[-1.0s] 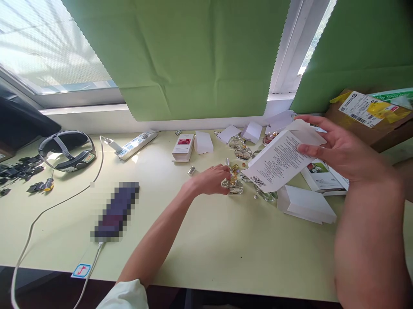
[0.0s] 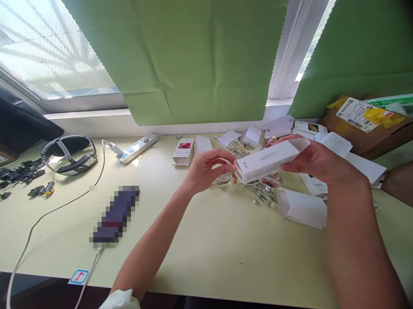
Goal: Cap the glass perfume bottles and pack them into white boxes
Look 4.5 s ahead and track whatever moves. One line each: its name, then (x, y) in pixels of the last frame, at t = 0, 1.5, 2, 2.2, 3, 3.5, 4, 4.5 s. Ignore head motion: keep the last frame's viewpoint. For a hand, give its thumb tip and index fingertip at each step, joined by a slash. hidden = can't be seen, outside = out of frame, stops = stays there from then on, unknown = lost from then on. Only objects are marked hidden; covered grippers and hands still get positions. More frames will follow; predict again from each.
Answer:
white printed perfume box with flower picture: (268, 161) (266, 163) (266, 163) (269, 164) (265, 148) (265, 148) (264, 149) (266, 152)
left hand: (237, 168)/(235, 161) (244, 181)/(244, 173) (245, 178)/(245, 172) (249, 180)/(251, 174) (248, 174)/(246, 162) (241, 171)/(248, 164) (243, 170)/(246, 165) (251, 180)/(251, 173)
right hand: (282, 167)/(275, 145) (275, 157)/(271, 141) (278, 159)/(271, 134) (290, 140)/(269, 131) (285, 136)/(287, 115) (286, 134)/(292, 114) (282, 136)/(289, 115) (281, 140)/(278, 115)

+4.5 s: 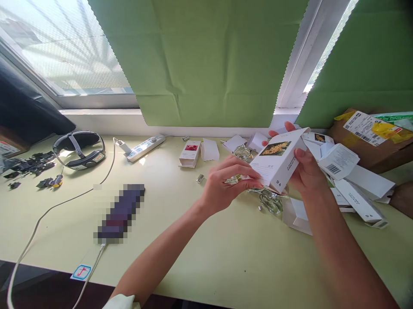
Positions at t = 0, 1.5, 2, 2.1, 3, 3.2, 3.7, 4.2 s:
white printed perfume box with flower picture: (277, 160) (284, 157) (277, 159) (277, 159) (266, 164) (266, 164) (281, 159) (252, 178)
left hand: (263, 186)/(263, 179) (262, 186)/(270, 180) (260, 185)/(270, 181) (260, 185)/(270, 181) (275, 200)/(275, 179) (273, 199)/(272, 175) (261, 191)/(257, 153) (244, 183)/(246, 169)
right hand: (293, 149)/(290, 125) (306, 146)/(297, 121) (291, 143)/(273, 135) (291, 143)/(273, 135) (273, 156)/(262, 136) (277, 154)/(263, 135) (288, 158)/(271, 140) unknown

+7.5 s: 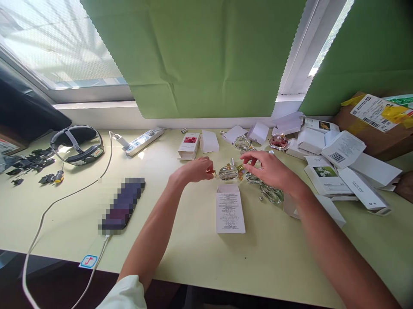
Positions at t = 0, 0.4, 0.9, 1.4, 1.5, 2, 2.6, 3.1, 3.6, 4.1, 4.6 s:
plain white cardboard box liner: (316, 209) (316, 209) (316, 209) (309, 207) (313, 211) (266, 168) (254, 165) (254, 158) (247, 155) (247, 153) (265, 142)
gold bottle cap: (214, 174) (208, 171) (211, 168) stops
left hand: (213, 177)/(211, 174) (209, 174)/(207, 171) (211, 169)/(210, 167) (210, 162)/(210, 157) (210, 161)/(209, 156) (256, 184)/(254, 151) (245, 176)/(251, 146) (245, 169)/(241, 136) (259, 191)/(254, 140) (250, 185)/(255, 139) (226, 199)/(227, 186)
right hand: (246, 165)/(240, 162) (259, 155)/(254, 152) (306, 182)/(300, 161) (310, 216)/(300, 186) (317, 221)/(306, 187) (265, 191)/(262, 140) (258, 187)/(251, 142) (258, 151)/(253, 133) (253, 139)/(249, 135) (258, 139)/(244, 136) (275, 141)/(267, 125)

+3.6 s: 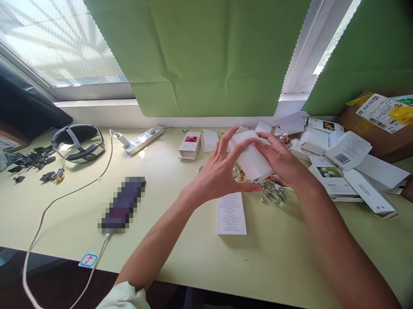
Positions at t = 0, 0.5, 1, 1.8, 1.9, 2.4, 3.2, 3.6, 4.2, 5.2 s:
white printed perfume box with flower picture: (231, 214) (231, 214) (231, 211) (239, 195) (235, 199) (236, 194) stops
plain white cardboard box liner: (250, 156) (248, 155) hidden hidden (262, 174) (234, 172) (227, 172) (220, 176) (220, 174) (229, 175)
left hand: (262, 192)/(257, 140) (253, 186)/(259, 139) (228, 200)/(228, 187) (238, 189)/(241, 191) (234, 193)/(238, 193) (229, 190)/(236, 174) (225, 194)/(229, 181) (225, 192)/(235, 175) (225, 195)/(232, 178) (230, 199)/(237, 177)
right hand: (256, 139)/(252, 135) (262, 139)/(247, 136) (279, 142)/(271, 125) (273, 170)/(255, 149) (273, 181)/(252, 159) (251, 179)/(234, 159) (243, 178)/(231, 163) (236, 179)/(228, 169) (236, 175)/(227, 166) (242, 179)/(243, 172)

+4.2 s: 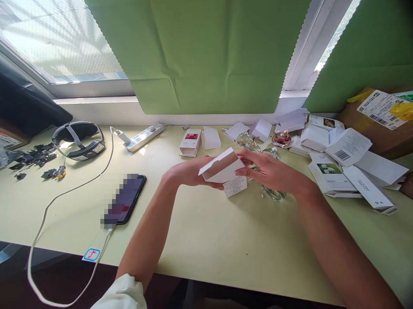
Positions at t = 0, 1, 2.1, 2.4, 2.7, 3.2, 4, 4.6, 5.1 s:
white printed perfume box with flower picture: (235, 186) (236, 186) (233, 189) (232, 191) (235, 194) (236, 199) (241, 197) stops
plain white cardboard box liner: (221, 167) (232, 168) (236, 170) (244, 180) (244, 187) (241, 192) (239, 192) (238, 191) (237, 189)
left hand: (226, 190)/(233, 174) (231, 194)/(238, 173) (234, 188)/(240, 160) (233, 192)/(244, 163) (236, 209)/(250, 172) (235, 213)/(250, 179) (238, 202)/(250, 189) (233, 200)/(248, 188) (239, 197)/(250, 187)
right hand: (237, 171)/(228, 161) (243, 174)/(243, 167) (246, 179)/(245, 177) (251, 190)/(249, 183) (254, 194)/(244, 185) (251, 199)/(244, 195) (250, 193)/(252, 201) (245, 191)/(250, 197) (244, 188)/(254, 196)

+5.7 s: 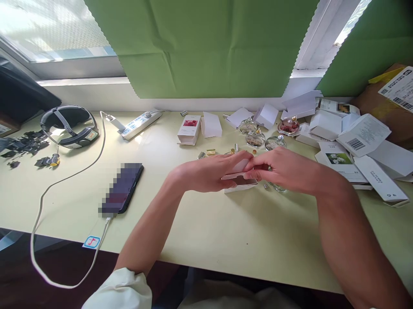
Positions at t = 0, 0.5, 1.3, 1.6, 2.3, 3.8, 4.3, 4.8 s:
white printed perfume box with flower picture: (240, 186) (238, 181) (239, 184) (237, 185) (229, 194) stops
plain white cardboard box liner: (239, 178) (238, 172) (240, 174) (237, 175) (231, 184) stops
gold bottle cap: (211, 152) (211, 152) (211, 152) (211, 152) (211, 152) (215, 143) (230, 138) (231, 145)
left hand: (239, 184)/(249, 168) (237, 176)/(251, 152) (238, 180)/(255, 158) (237, 177)/(254, 159) (222, 178)/(229, 178) (218, 147)/(223, 142) (230, 146)/(236, 140) (232, 141)/(232, 145)
right hand: (246, 172)/(250, 180) (251, 172)/(246, 161) (247, 174)/(236, 161) (247, 176)/(237, 165) (242, 193)/(250, 190) (261, 158)/(256, 154) stops

